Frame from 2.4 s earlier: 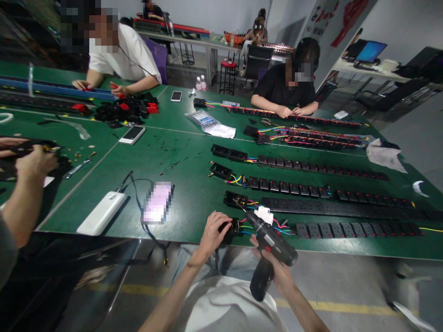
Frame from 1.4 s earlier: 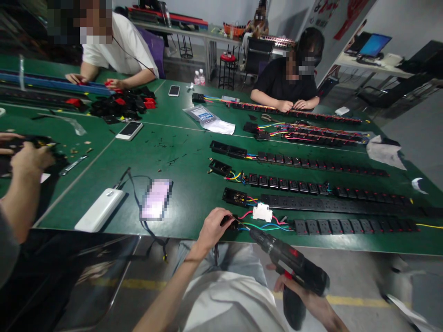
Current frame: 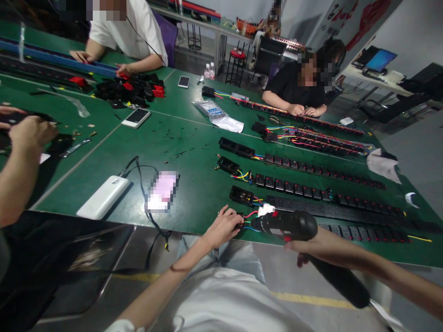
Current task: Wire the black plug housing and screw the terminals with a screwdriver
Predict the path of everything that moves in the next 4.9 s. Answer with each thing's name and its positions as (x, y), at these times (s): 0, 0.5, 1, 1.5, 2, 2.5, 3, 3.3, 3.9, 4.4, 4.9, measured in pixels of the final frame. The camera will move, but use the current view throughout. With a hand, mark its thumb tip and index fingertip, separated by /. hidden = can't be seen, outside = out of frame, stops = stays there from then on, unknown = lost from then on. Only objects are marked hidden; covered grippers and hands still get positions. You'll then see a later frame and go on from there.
black cordless drill driver: (289, 226) (267, 215) (249, 216) (255, 225) (290, 221) (268, 223) (280, 229) (276, 223) (270, 213) (268, 219) (266, 218)
right hand: (289, 248)/(282, 239) (276, 238)/(270, 233) (271, 231)/(277, 229) (278, 238)/(279, 230) (301, 243)/(298, 239) (286, 242)/(287, 238) (296, 247)/(297, 243) (292, 246)/(289, 241) (286, 241)/(282, 237) (285, 243)/(282, 236) (281, 242)/(279, 238)

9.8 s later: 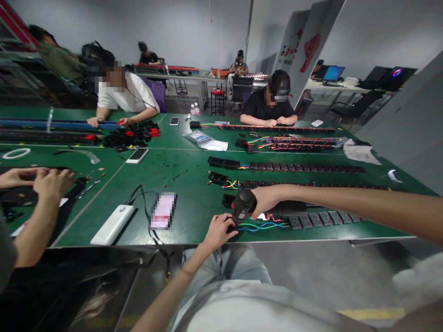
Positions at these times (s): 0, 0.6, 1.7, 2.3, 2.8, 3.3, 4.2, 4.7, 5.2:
black cordless drill driver: (244, 204) (245, 205) (249, 203) (284, 222) (197, 225) (179, 217) (195, 213) stops
left hand: (237, 233)/(235, 225) (237, 233)/(235, 225) (237, 234)/(236, 225) (214, 218)/(216, 212) (188, 232)/(191, 217) (173, 216)/(178, 212) (207, 184)/(206, 182) (211, 183)/(211, 183) (214, 197)/(215, 195)
right hand: (256, 222)/(247, 216) (258, 220)/(255, 218) (262, 220)/(258, 218) (281, 235)/(280, 237) (199, 248)/(200, 225) (183, 233)/(188, 211) (198, 248)/(195, 228) (255, 237)/(249, 230) (251, 221)/(246, 219)

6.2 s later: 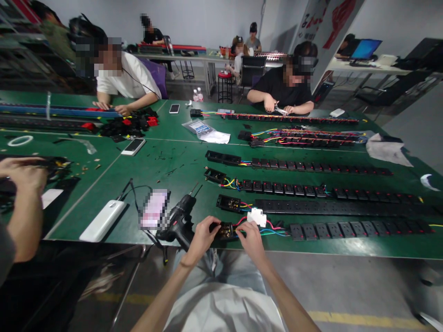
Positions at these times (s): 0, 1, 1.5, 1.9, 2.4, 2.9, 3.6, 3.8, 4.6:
left hand: (219, 225)/(222, 224) (223, 231)/(225, 230) (223, 232)/(225, 230) (222, 232)/(224, 229) (221, 233)/(224, 230) (221, 232)/(224, 230) (222, 232)/(223, 229) (222, 231)/(222, 228) (209, 230)/(210, 228)

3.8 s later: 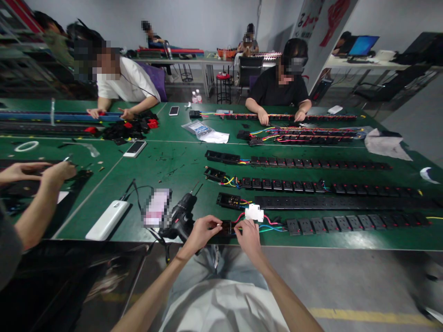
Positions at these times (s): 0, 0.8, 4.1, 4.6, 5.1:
black cordless drill driver: (179, 215) (179, 215) (278, 253) (278, 263) (277, 271)
black plug housing with wires: (224, 228) (219, 228) (213, 228) (216, 223) (217, 225)
left hand: (222, 226)/(222, 224) (210, 226)/(211, 223) (211, 229)/(213, 226) (217, 220)/(219, 215) (218, 223)/(222, 218)
right hand: (237, 227)/(236, 230) (242, 229)/(238, 227) (264, 262)/(256, 248) unknown

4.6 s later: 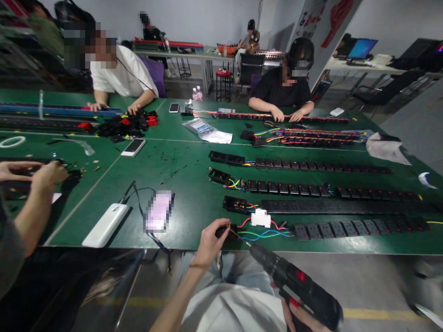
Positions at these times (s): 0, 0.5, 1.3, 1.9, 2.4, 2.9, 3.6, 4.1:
black cordless drill driver: (299, 278) (298, 286) (303, 289) (307, 281) (305, 282) (308, 285) (293, 276) (289, 274)
left hand: (228, 229)/(230, 222) (230, 232)/(234, 226) (231, 234)/(234, 231) (234, 231)/(233, 225) (235, 231)/(233, 226) (236, 232)/(234, 227) (234, 234)/(237, 226) (235, 229)/(237, 223)

